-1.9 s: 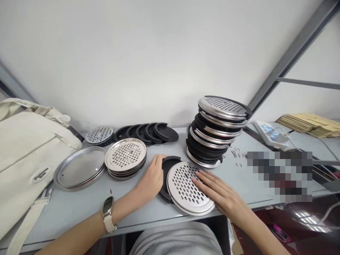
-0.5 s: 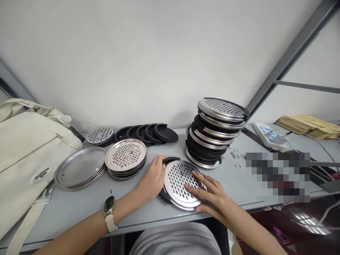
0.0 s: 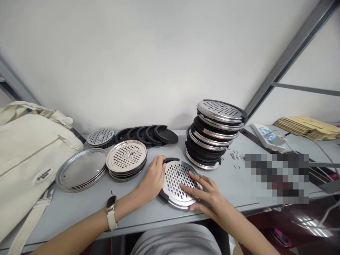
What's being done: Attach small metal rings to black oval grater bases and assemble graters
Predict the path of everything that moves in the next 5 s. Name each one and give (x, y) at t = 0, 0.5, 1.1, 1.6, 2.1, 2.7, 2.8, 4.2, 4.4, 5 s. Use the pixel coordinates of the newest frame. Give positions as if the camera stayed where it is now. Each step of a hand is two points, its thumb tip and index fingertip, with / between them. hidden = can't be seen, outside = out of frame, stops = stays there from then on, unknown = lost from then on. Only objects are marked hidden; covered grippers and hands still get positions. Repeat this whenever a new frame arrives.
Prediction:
perforated metal grater disc: (182, 184) (180, 183) (178, 181) (177, 179) (177, 179) (176, 178) (175, 178) (176, 176) (173, 175) (171, 174)
black oval grater base: (177, 181) (178, 181) (176, 179) (175, 178) (175, 178) (175, 177) (174, 177) (175, 175) (172, 174) (169, 174)
left hand: (164, 164)/(169, 163) (164, 163)/(168, 162) (166, 163)/(169, 160) (163, 161)/(166, 159) (159, 157)/(166, 156) (162, 159)/(166, 156) (163, 162)/(166, 156) (180, 194)/(185, 169) (179, 191)/(181, 169) (180, 192)/(183, 183)
right hand: (190, 206)/(181, 186) (189, 204)/(181, 185) (182, 200)/(177, 182) (183, 199)/(177, 181) (193, 194)/(182, 182) (193, 194)/(180, 183) (191, 194)/(179, 182) (240, 165)/(238, 161) (234, 164)/(235, 164) (235, 166)/(241, 169)

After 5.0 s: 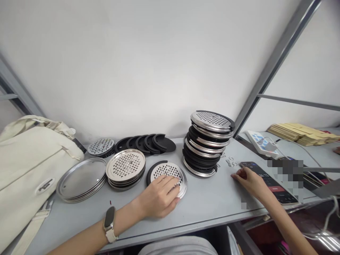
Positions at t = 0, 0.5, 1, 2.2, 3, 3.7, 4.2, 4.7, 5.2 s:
small metal ring: (233, 175) (230, 159) (227, 160) (250, 148) (178, 171) (160, 157) (161, 147) (163, 149) (163, 153)
left hand: (178, 199)/(180, 190) (186, 216)/(186, 211) (187, 221)/(183, 216) (183, 209)/(193, 207) (174, 175)/(175, 175) (162, 161)/(164, 162) (159, 157)/(162, 161) (164, 162)/(165, 167) (162, 163)/(164, 168)
right hand: (232, 173)/(237, 175) (231, 158)/(230, 160) (228, 160)/(229, 162) (251, 151)/(252, 148) (177, 172)/(175, 178) (173, 176)/(174, 175) (166, 156)/(166, 155) (165, 159)/(166, 159) (166, 159)/(168, 166)

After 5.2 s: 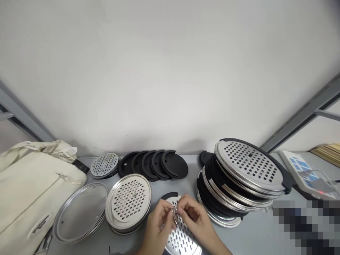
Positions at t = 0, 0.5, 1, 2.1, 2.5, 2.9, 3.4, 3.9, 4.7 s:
right hand: (178, 206)/(180, 215) (177, 213)/(178, 219) (177, 214)/(179, 220) (181, 210)/(180, 214) (179, 211)/(177, 216) (181, 210)/(179, 214) (180, 213)/(179, 214) (179, 216)/(176, 216) (181, 211)/(180, 215)

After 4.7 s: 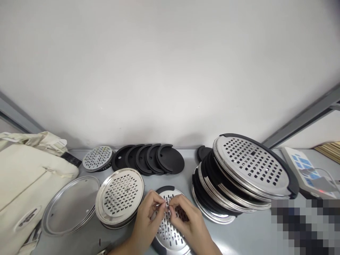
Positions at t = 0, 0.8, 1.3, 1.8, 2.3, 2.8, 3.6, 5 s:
left hand: (163, 204)/(163, 207) (163, 203)/(164, 205) (162, 204)/(165, 206) (164, 205)/(165, 207) (164, 205)/(164, 200) (163, 202)/(167, 203) (165, 208)/(168, 210) (162, 204)/(164, 202)

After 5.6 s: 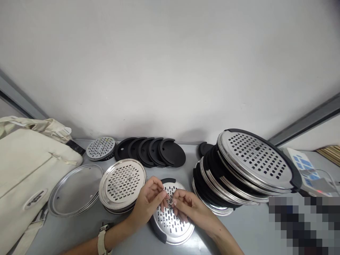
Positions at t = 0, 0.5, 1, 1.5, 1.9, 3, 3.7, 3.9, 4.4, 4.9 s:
small metal ring: (170, 200) (170, 198) (171, 199) (172, 201) (172, 202) (175, 196) (169, 195) (170, 195) (175, 195) (177, 187)
left hand: (166, 191)/(163, 191) (167, 192)/(166, 192) (167, 194)/(167, 194) (168, 195)/(167, 196) (169, 197)/(168, 197) (168, 198)/(169, 200) (167, 193)/(167, 197) (167, 194)/(167, 198) (166, 196)/(165, 203) (166, 197)/(168, 198)
right hand: (172, 200)/(175, 207) (169, 203)/(174, 204) (172, 202)/(176, 205) (173, 201)/(181, 207) (173, 208)/(176, 204) (175, 196)/(182, 206) (177, 196)/(170, 199) (175, 192)/(174, 198) (174, 190)/(181, 194) (178, 184)/(177, 187)

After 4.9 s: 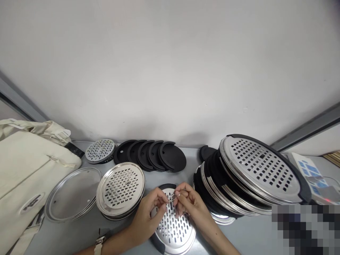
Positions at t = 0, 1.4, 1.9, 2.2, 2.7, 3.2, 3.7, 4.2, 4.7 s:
perforated metal grater disc: (174, 222) (174, 223) (169, 212) (168, 212) (165, 210) (171, 216) hidden hidden hidden
black oval grater base: (172, 221) (170, 221) (166, 211) (166, 211) (166, 211) (172, 222) (172, 224) stops
small metal ring: (176, 194) (176, 189) (181, 188) (181, 188) (188, 189) (186, 189) (176, 187) (176, 188) (173, 186)
left hand: (165, 203)/(166, 205) (178, 246)/(184, 241) (175, 240)/(181, 225) (173, 230)/(183, 222) (160, 233)/(166, 231) (157, 201)/(157, 191) (162, 202)/(164, 193) (169, 230)/(178, 228) (169, 226)/(180, 224)
right hand: (177, 190)/(176, 194) (178, 192)/(177, 195) (182, 190)/(182, 192) (182, 191)/(182, 193) (193, 191)/(188, 191) (189, 192)/(185, 191) (180, 191)/(176, 195) (179, 191)/(174, 193) (178, 192)/(172, 187)

